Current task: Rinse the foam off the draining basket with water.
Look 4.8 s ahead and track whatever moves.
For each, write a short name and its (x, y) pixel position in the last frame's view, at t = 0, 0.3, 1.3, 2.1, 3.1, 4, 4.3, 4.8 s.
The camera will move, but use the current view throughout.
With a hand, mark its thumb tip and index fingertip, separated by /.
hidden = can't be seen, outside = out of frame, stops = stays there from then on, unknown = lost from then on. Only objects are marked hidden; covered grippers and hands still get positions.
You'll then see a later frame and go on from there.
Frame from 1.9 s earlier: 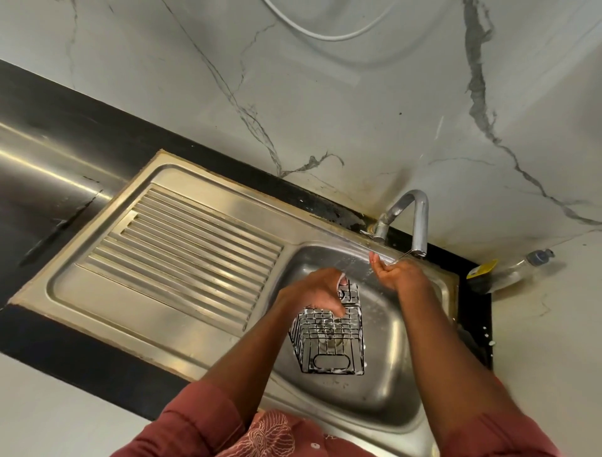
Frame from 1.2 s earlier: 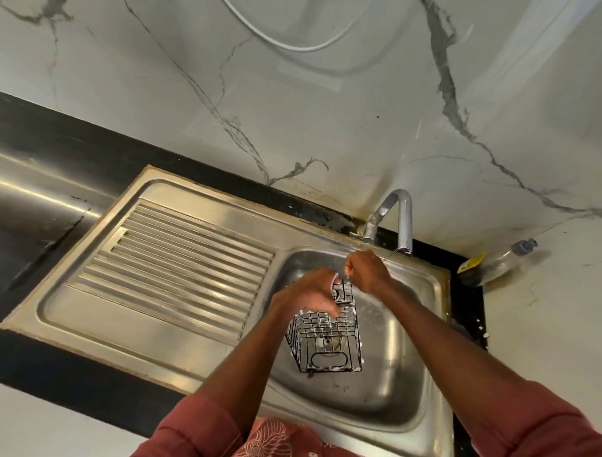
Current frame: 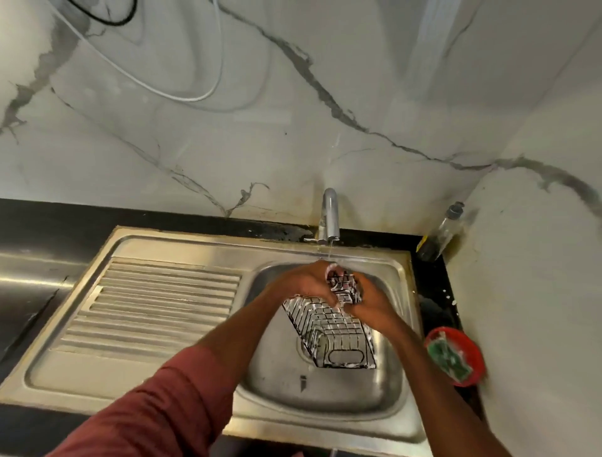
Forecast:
black wire draining basket: (333, 322) (344, 323) (335, 326) (339, 329) (339, 334) (335, 337) (331, 337) (340, 332)
left hand: (336, 308)/(345, 281) (334, 239)/(341, 261) (337, 261)/(344, 271) (334, 261)/(339, 265) (335, 271)/(328, 279) (341, 264)/(340, 267) (340, 251)/(348, 269) (301, 261)/(324, 259)
right hand: (332, 308)/(342, 274) (350, 306)/(359, 274) (341, 319)/(341, 282) (340, 323)/(343, 286) (340, 329)/(343, 294) (337, 333)/(337, 299) (335, 330)/(343, 297) (347, 319)/(373, 289)

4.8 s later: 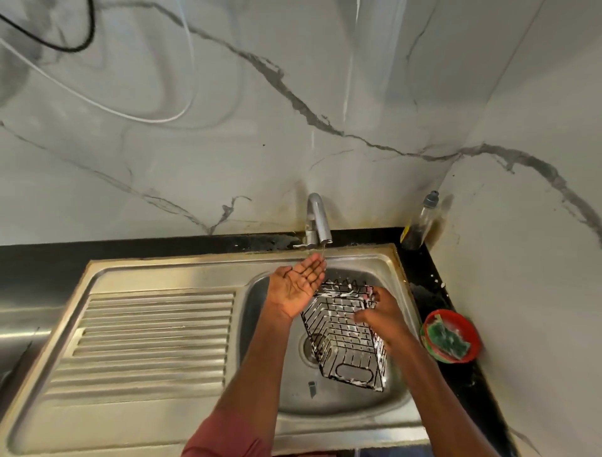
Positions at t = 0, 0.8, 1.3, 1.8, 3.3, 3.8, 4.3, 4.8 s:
black wire draining basket: (344, 333) (340, 309) (315, 302) (326, 301) (307, 295) (336, 296) (355, 301) (341, 300)
left hand: (295, 270)/(317, 264) (327, 298)/(317, 282) (286, 284)/(284, 268) (302, 275)/(300, 266) (277, 278)/(278, 262) (307, 281)/(309, 263) (322, 288)/(323, 255) (319, 284)/(315, 256)
right hand: (349, 319)/(368, 285) (361, 282)/(360, 268) (337, 290)/(340, 263) (347, 290)/(350, 264) (335, 295)/(336, 254) (368, 292)/(367, 253) (389, 292)/(384, 254) (376, 295)/(374, 257)

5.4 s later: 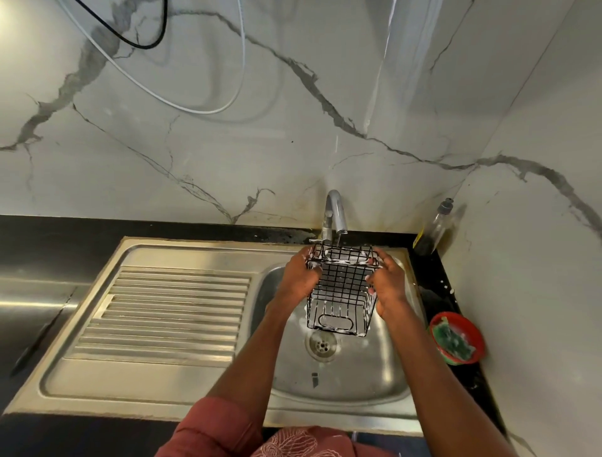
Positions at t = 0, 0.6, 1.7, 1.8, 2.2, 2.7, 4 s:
black wire draining basket: (341, 289) (364, 294) (363, 294) (364, 293) (368, 291) (382, 291) (363, 280)
left hand: (319, 269)/(318, 248) (340, 271)/(342, 251) (334, 279)/(339, 265) (337, 280)/(334, 262) (339, 276)/(338, 259) (311, 249)/(342, 255) (327, 266)/(331, 265)
right hand: (373, 285)/(373, 249) (396, 291)/(403, 260) (380, 288)/(398, 254) (381, 288)/(402, 252) (377, 282)/(404, 250) (392, 274)/(414, 251) (377, 274)/(394, 243)

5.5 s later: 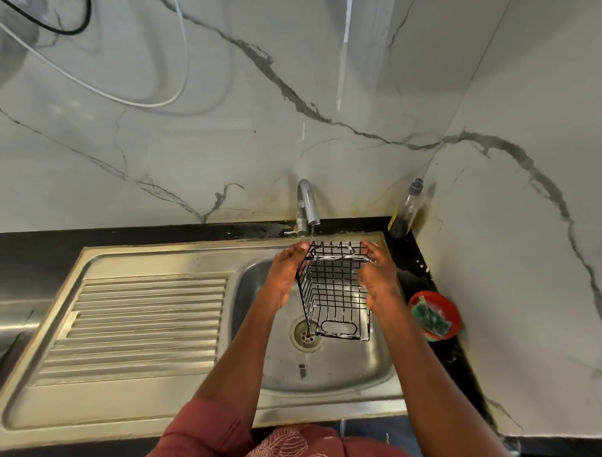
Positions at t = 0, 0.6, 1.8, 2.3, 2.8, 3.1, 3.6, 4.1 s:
black wire draining basket: (335, 289) (306, 281) (334, 274) (319, 274) (299, 280) (312, 282) (298, 270) (316, 272)
left hand: (313, 246)/(312, 245) (303, 266)/(293, 237) (317, 258)/(308, 230) (290, 262)/(289, 238) (283, 269)/(280, 243) (297, 273)/(297, 249) (275, 258)/(285, 232) (299, 256)/(309, 229)
right hand: (365, 277)/(363, 241) (332, 260)/(321, 234) (335, 259)/(342, 248) (334, 252)/(333, 247) (321, 253)/(312, 245) (329, 264)/(326, 257) (315, 254)/(315, 247) (333, 256)/(334, 250)

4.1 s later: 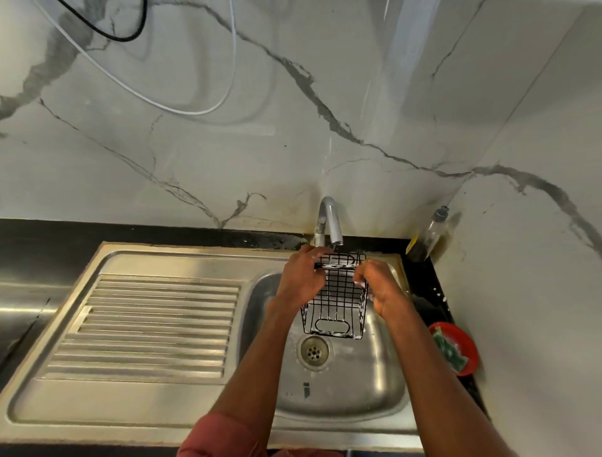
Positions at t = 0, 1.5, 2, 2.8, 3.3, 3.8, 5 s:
black wire draining basket: (336, 294) (320, 309) (329, 317) (335, 316) (333, 310) (332, 305) (323, 313)
left hand: (319, 275)/(332, 249) (343, 259)/(310, 248) (349, 278)/(313, 265) (341, 289)/(334, 278) (345, 292)/(334, 268) (338, 284)/(337, 269) (312, 270)/(309, 275)
right hand: (355, 280)/(357, 274) (319, 299)/(313, 294) (336, 305)/(325, 304) (351, 290)/(342, 284) (340, 261)/(339, 268) (350, 277)/(346, 274) (353, 260)/(344, 259)

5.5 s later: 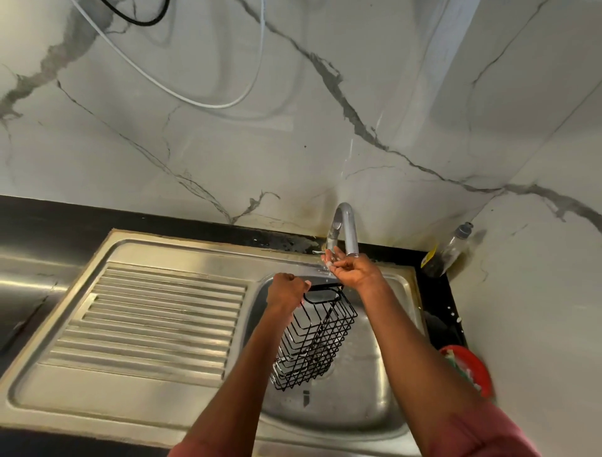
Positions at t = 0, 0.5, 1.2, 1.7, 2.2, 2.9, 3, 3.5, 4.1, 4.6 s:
black wire draining basket: (314, 335) (319, 334) (323, 334) (343, 328) (356, 326) (356, 310) (356, 311) (347, 309) (342, 318) (340, 322)
left hand: (307, 281)/(304, 290) (309, 281)/(310, 288) (313, 284)/(313, 289) (335, 279)/(332, 282) (376, 262)/(362, 284) (323, 286)/(329, 304) (316, 289)/(321, 306) (324, 280)/(324, 281) (323, 278)/(321, 278) (328, 282)/(333, 281)
right hand: (335, 267)/(333, 250) (321, 263)/(315, 265) (339, 268)/(344, 269) (360, 282)/(363, 286) (369, 288)/(376, 282) (405, 285)/(400, 304) (408, 289)/(404, 307) (389, 285)/(391, 299) (351, 296)/(366, 302) (338, 299)/(353, 296)

